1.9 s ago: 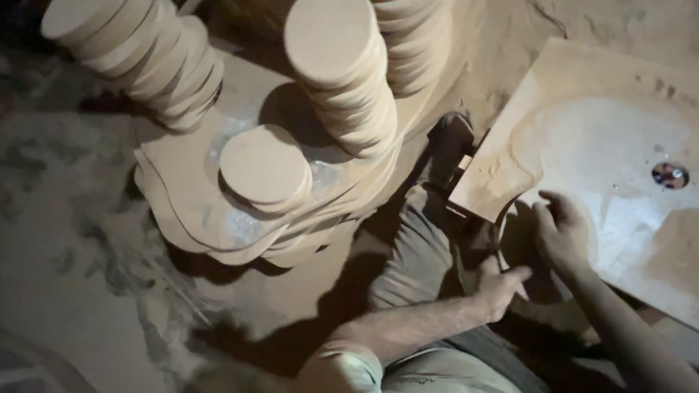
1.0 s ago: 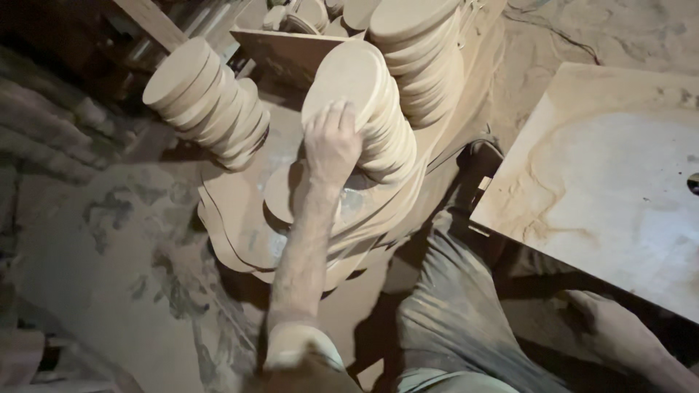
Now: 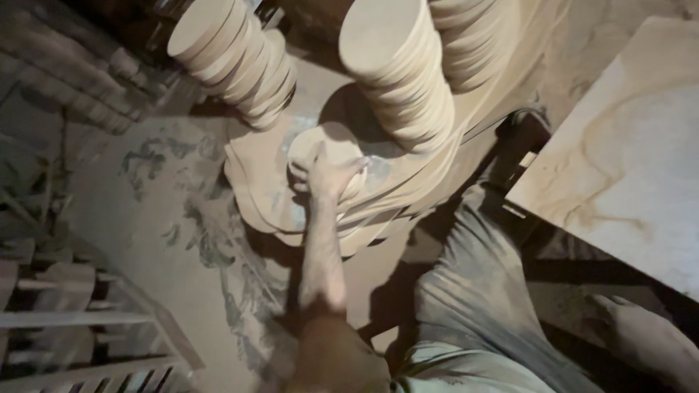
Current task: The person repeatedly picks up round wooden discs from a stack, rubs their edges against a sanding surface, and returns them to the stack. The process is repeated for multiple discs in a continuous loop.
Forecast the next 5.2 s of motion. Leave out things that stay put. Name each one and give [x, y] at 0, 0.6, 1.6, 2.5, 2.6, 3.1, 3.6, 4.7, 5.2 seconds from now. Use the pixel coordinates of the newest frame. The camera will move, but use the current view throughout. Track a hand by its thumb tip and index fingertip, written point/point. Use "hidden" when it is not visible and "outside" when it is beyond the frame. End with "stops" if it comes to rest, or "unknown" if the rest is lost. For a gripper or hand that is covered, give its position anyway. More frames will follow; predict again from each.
round wooden disc: [325, 159] [335, 188] [587, 246] [589, 240] [594, 238] [636, 237] outside outside outside
left hand: [366, 161]/[318, 139] [327, 232]/[332, 192] [491, 245]/[519, 222] [573, 270]/[566, 246] [569, 261]/[564, 236] [540, 268]/[588, 209] [564, 252]/[653, 204] [602, 245]/[668, 184] [616, 245]/[656, 169]
right hand: [586, 331]/[578, 306] [588, 342]/[580, 321] [609, 292]/[610, 256] [604, 292]/[577, 272] [607, 291]/[585, 271] [599, 279]/[646, 256] [602, 286]/[657, 260] [642, 267]/[691, 241] [691, 263]/[686, 246]

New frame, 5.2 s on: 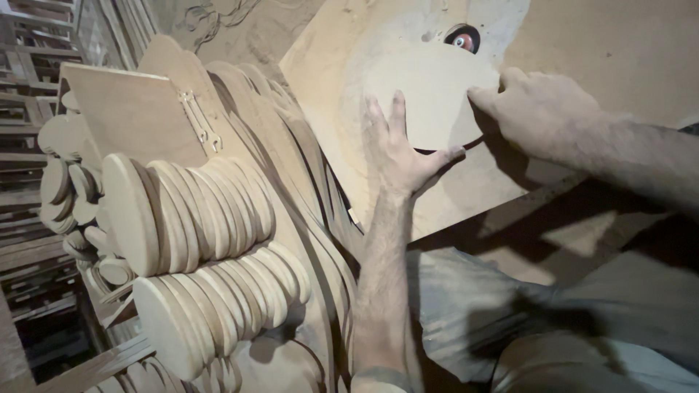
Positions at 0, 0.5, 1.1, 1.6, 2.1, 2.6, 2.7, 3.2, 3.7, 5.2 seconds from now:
round wooden disc: [435, 96] [444, 101] [446, 101] [431, 107] [419, 101] [406, 91] [403, 88] [413, 86] [402, 88] [425, 72]
left hand: [460, 154]/[395, 94] [472, 161]/[406, 96] [454, 148]/[415, 92] [446, 142]/[388, 107] [439, 133]/[377, 109] [442, 131]/[381, 106] [438, 137]/[370, 100] [424, 140]/[372, 89] [445, 126]/[376, 99] [491, 125]/[421, 73]
right hand: [501, 113]/[485, 99] [526, 129]/[506, 113] [439, 85]/[441, 75] [396, 72]/[400, 63] [381, 77]/[385, 71] [375, 79]/[381, 77] [375, 75]/[381, 75] [371, 81]/[377, 75] [366, 69]/[371, 63] [399, 81]/[395, 69]

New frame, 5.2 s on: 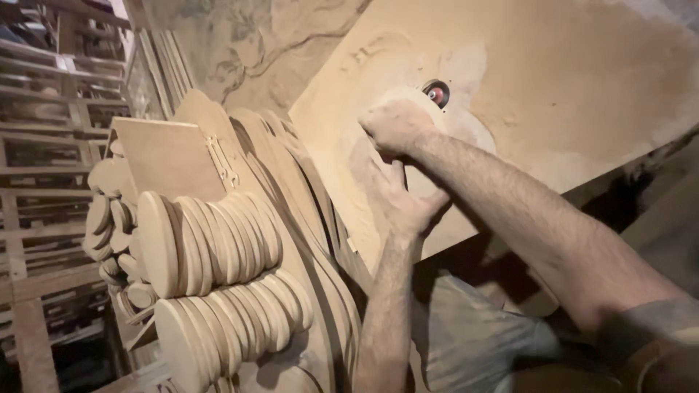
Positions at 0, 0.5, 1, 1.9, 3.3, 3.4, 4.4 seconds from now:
round wooden disc: [402, 140] [397, 121] [402, 144] [391, 139] [416, 162] [414, 161] [401, 146]
left hand: [456, 185]/[396, 142] [435, 152]/[377, 125] [431, 181]/[390, 159] [425, 191]/[373, 141] [437, 196]/[389, 171] [436, 196]/[387, 168] [413, 187]/[365, 138]
right hand: [384, 146]/[380, 136] [375, 124]/[373, 118] [372, 140]/[380, 139] [369, 128]/[377, 130] [387, 147]/[389, 143] [385, 146]/[387, 142] [364, 143]/[366, 137]

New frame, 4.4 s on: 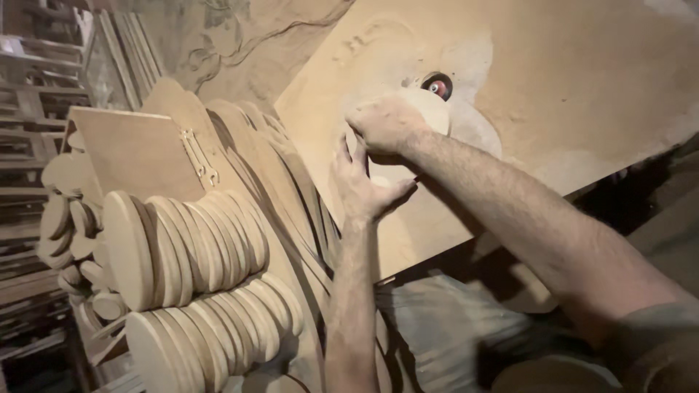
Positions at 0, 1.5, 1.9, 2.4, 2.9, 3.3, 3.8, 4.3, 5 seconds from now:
round wooden disc: [401, 136] [417, 151] [397, 132] [390, 116] [400, 152] [382, 148] [375, 120] [386, 127] [387, 129]
left hand: [413, 181]/[363, 128] [432, 211]/[391, 139] [434, 181]/[388, 134] [430, 157]/[377, 123] [443, 185]/[397, 166] [416, 200]/[388, 167] [401, 163]/[386, 149] [393, 158]/[381, 145] [359, 127]/[351, 110]
right hand: [361, 133]/[362, 127] [382, 147]/[388, 145] [370, 132]/[372, 128] [368, 109]/[372, 106] [372, 130]/[373, 127] [353, 130]/[361, 128] [344, 103]/[350, 100] [362, 99]/[365, 92] [359, 107]/[358, 101]

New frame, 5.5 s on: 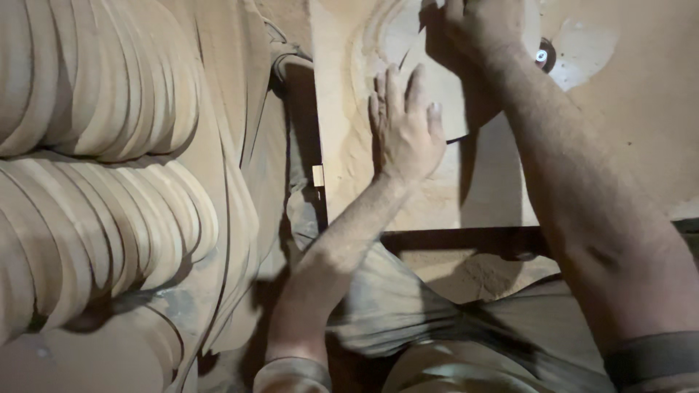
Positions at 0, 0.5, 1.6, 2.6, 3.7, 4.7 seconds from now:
round wooden disc: [464, 68] [479, 67] [482, 61] [439, 135] outside outside
left hand: [440, 106]/[420, 66] [483, 159]/[475, 120] outside [454, 257]/[428, 224] [36, 302]/[7, 285] [142, 268]/[77, 268]

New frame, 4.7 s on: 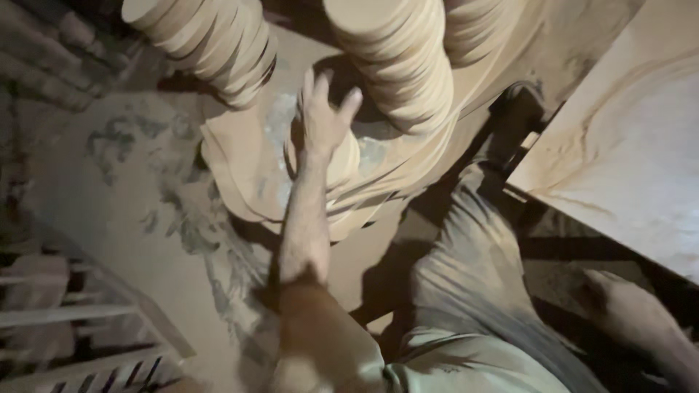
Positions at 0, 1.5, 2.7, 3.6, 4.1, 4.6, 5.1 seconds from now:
round wooden disc: [322, 155] [573, 276] [643, 274] outside outside outside outside
left hand: [354, 94]/[320, 65] [501, 241]/[533, 255] [605, 267]/[602, 194] [601, 245]/[661, 195] [573, 233]/[676, 193] [601, 221]/outside [625, 224]/outside
right hand: [583, 296]/[582, 275] [586, 293]/[603, 255] [602, 277]/[570, 268] [595, 294]/[627, 289] [614, 279]/outside [618, 259]/outside [671, 242]/outside

